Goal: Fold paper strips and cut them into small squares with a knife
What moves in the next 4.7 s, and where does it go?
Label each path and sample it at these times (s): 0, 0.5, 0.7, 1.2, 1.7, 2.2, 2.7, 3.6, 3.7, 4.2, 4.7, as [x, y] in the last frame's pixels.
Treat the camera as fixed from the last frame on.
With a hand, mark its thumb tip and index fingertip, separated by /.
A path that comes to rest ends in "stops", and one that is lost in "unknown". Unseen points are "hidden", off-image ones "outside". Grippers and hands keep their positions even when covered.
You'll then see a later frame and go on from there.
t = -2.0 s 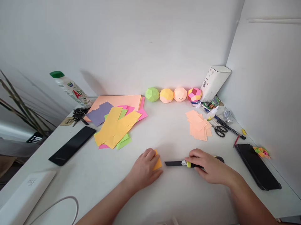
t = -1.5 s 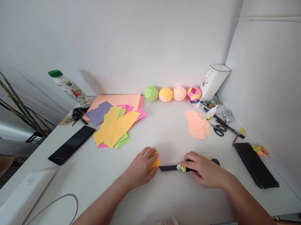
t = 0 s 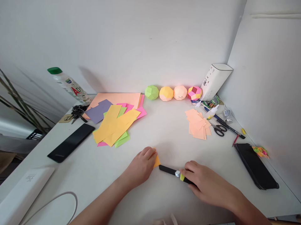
black and lime utility knife: [182, 177] [179, 179] [177, 178] [178, 176] [175, 171] [172, 169] [172, 166] [172, 163] [172, 162] [171, 160] [171, 159]
left hand: [154, 161]/[159, 161] [150, 162]/[159, 152] [149, 162]/[159, 152] [147, 164]/[159, 153] [149, 163]/[154, 164] [150, 163]/[152, 167] [149, 163]/[151, 167] [150, 163]/[150, 168] [150, 163]/[150, 168] [149, 163]/[150, 169] [151, 163]/[150, 171]
right hand: [193, 182]/[180, 177] [189, 187]/[176, 178] [189, 187]/[175, 176] [191, 185]/[177, 176] [187, 179]/[173, 167] [183, 176]/[171, 165] [182, 173]/[170, 163] [180, 169]/[169, 159] [180, 169]/[169, 159] [178, 167]/[169, 157] [177, 166]/[169, 156]

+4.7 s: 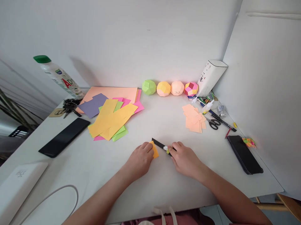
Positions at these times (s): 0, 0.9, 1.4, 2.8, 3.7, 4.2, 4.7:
black and lime utility knife: [169, 151] [180, 154] stops
left hand: [151, 155]/[150, 162] [154, 157]/[153, 151] [153, 157]/[152, 152] [151, 157]/[151, 153] [150, 155]/[152, 156] [150, 152]/[150, 152] [153, 156]/[152, 146]
right hand: [175, 157]/[168, 148] [188, 157]/[175, 155] stops

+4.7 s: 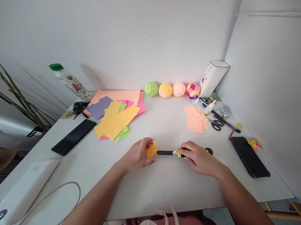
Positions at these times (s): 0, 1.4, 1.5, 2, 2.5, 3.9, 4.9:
black and lime utility knife: [180, 153] [185, 147] [185, 147] [185, 147] [185, 147] [205, 137] [205, 137]
small folded yellow paper squares: [151, 150] [200, 123] stops
yellow paper strip: [105, 128] [105, 128] [105, 128] [107, 125] [107, 126] [171, 156] [166, 156]
left hand: [154, 155]/[153, 146] [134, 132]/[137, 128] [124, 127]/[127, 125] [124, 128]/[125, 127] [124, 128]/[124, 125] [168, 180]/[169, 180] [166, 166]/[165, 163]
right hand: [188, 156]/[175, 153] [197, 134]/[197, 126] [195, 135]/[195, 129] [188, 140]/[186, 137] [185, 150]/[179, 142] [180, 150]/[176, 143] [173, 151]/[170, 139]

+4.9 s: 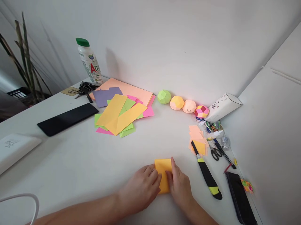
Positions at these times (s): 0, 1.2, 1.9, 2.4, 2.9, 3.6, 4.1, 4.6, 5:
yellow paper strip: [163, 175] [163, 168] [162, 166] [163, 167] [163, 168] [163, 170] [164, 172] [166, 176] [166, 177]
left hand: [158, 185]/[158, 181] [160, 181]/[161, 173] [160, 180]/[161, 171] [159, 182]/[161, 171] [159, 182]/[161, 172] [158, 183]/[159, 176] [160, 171]/[158, 175] [163, 188]/[157, 174] [163, 192]/[158, 174]
right hand: [170, 171]/[171, 157] [168, 169]/[167, 162] [168, 169]/[166, 161] [169, 169]/[167, 162] [170, 169]/[166, 162] [169, 170]/[167, 165] [171, 173]/[167, 164] [170, 172]/[168, 167] [166, 188]/[167, 168]

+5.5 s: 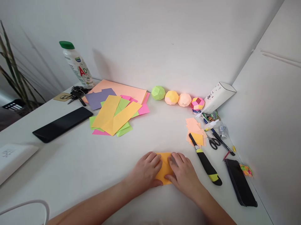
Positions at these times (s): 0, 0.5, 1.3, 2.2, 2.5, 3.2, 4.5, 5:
left hand: [163, 183]/[161, 165] [162, 185]/[164, 165] [162, 185]/[165, 168] [165, 184]/[167, 164] [165, 187]/[167, 164] [166, 193]/[166, 164] [159, 183]/[163, 161] [159, 190]/[161, 165]
right hand: [167, 173]/[167, 160] [167, 171]/[166, 160] [169, 165]/[165, 159] [166, 184]/[166, 161] [163, 185]/[167, 164] [167, 182]/[167, 161] [177, 175]/[169, 152] [167, 179]/[162, 178]

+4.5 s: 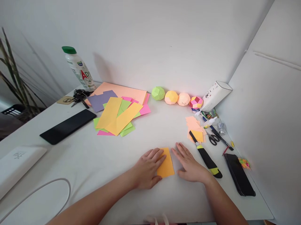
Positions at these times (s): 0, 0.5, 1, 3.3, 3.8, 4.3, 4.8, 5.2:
yellow paper strip: [166, 164] [163, 163] [165, 158] [160, 158] [160, 165] [161, 158] [158, 159] [157, 158]
left hand: [163, 178]/[166, 157] [163, 184]/[164, 161] [159, 167]/[166, 165] [160, 154]/[156, 158] [152, 158]/[158, 152] [146, 170]/[151, 172] [148, 174]/[153, 168] [156, 173]/[162, 165]
right hand: [180, 170]/[171, 149] [171, 174]/[165, 173] [172, 164]/[164, 163] [165, 224]/[157, 202] [168, 170]/[163, 175] [165, 156]/[163, 151] [164, 153]/[158, 153] [163, 154]/[157, 154]

